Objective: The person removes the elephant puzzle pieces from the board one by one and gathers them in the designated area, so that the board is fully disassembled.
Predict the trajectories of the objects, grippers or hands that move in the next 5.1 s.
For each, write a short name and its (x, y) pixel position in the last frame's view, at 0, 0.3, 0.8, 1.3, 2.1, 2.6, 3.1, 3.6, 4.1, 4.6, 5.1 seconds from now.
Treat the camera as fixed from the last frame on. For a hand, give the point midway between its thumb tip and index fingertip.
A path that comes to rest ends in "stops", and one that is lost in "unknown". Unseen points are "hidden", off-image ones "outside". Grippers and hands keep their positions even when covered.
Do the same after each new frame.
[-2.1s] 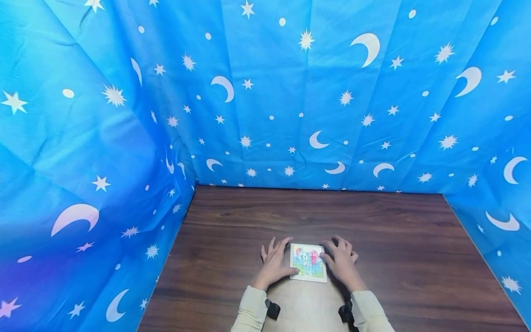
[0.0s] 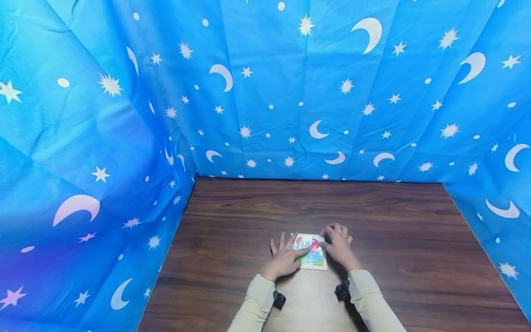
white and pink corner puzzle piece: (318, 243) (318, 243) (318, 244) (331, 243) (365, 246) stops
right hand: (324, 240) (324, 240) (324, 242) (339, 240) (373, 244) (374, 242) (370, 241) (353, 236) (323, 239) (317, 241) (318, 241)

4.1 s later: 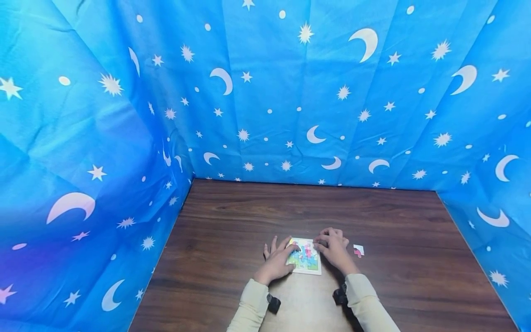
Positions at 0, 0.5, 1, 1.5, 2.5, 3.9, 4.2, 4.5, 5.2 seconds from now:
pale blue edge puzzle piece: (304, 245) (304, 245) (304, 245) (303, 244) (335, 245) (341, 247) stops
right hand: (318, 243) (313, 245) (314, 245) (314, 245) (347, 246) (350, 243) (336, 240) (316, 242) (301, 247)

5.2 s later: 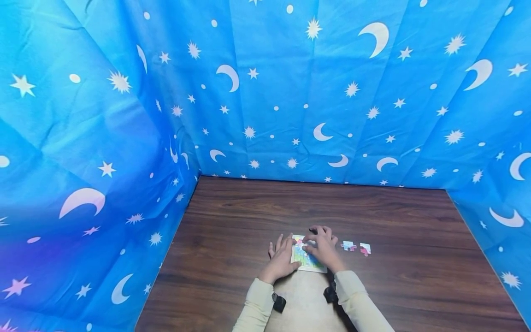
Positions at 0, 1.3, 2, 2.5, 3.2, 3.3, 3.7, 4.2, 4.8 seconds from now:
yellow and pink corner puzzle piece: (300, 243) (331, 244) hidden hidden hidden hidden hidden hidden (331, 243)
pink and blue edge puzzle piece: (317, 253) (317, 253) (317, 253) (317, 253) (318, 251) (317, 251) (318, 250) (319, 250) (356, 260)
left hand: (302, 252) (303, 249) (308, 248) (308, 250) (309, 249) (311, 252) (314, 255) (314, 255) (311, 252)
right hand: (306, 245) (339, 246) (325, 248) (321, 249) (325, 248) (325, 249) (325, 249) (329, 251) (366, 259)

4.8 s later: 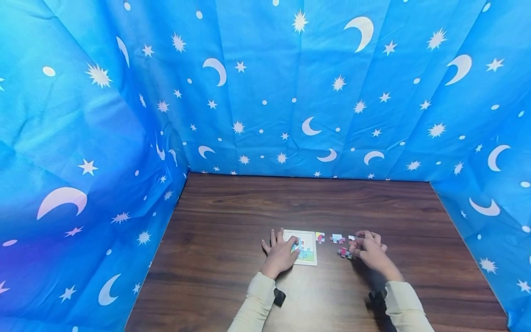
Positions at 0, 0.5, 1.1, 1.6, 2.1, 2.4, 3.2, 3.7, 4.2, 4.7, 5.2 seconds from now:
blue elephant face puzzle piece: (300, 246) (300, 246) (300, 246) (300, 246) (300, 246) (300, 246) (300, 246) (301, 245) (310, 245) (331, 250) (338, 255)
left hand: (301, 247) (296, 248) (295, 245) stops
right hand: (355, 251) (361, 253) (361, 253) (358, 248) (328, 242) (312, 245) (307, 249) (306, 249) (317, 249) (339, 253) (347, 258)

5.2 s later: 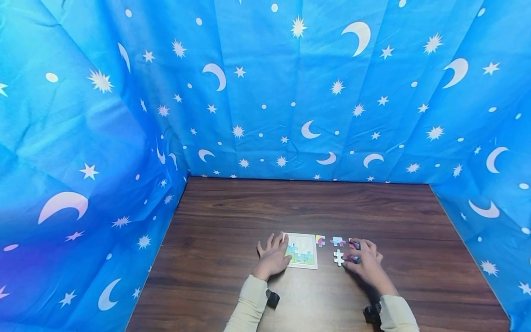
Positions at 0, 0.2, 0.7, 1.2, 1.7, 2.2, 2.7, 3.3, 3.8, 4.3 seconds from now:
light blue edge puzzle piece: (293, 249) (293, 249) (293, 249) (293, 249) (293, 249) (292, 249) (295, 248) (319, 250) (322, 254) (322, 255)
right hand: (347, 260) (345, 260) (342, 256) (322, 249) (303, 248) (299, 248) (303, 246) (328, 251) (330, 255) (323, 253)

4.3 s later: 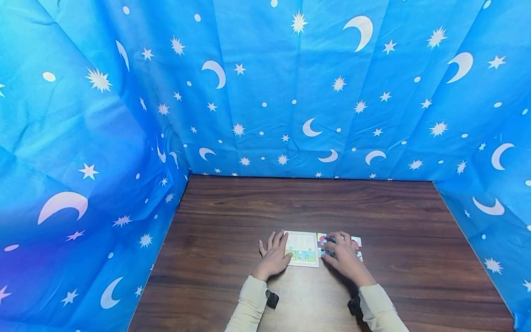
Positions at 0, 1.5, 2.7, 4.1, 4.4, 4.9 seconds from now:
green and blue corner puzzle piece: (310, 257) (312, 257) (350, 262) hidden hidden (360, 273)
right hand: (325, 252) (315, 258) (356, 262) (345, 256) (328, 253) (308, 252)

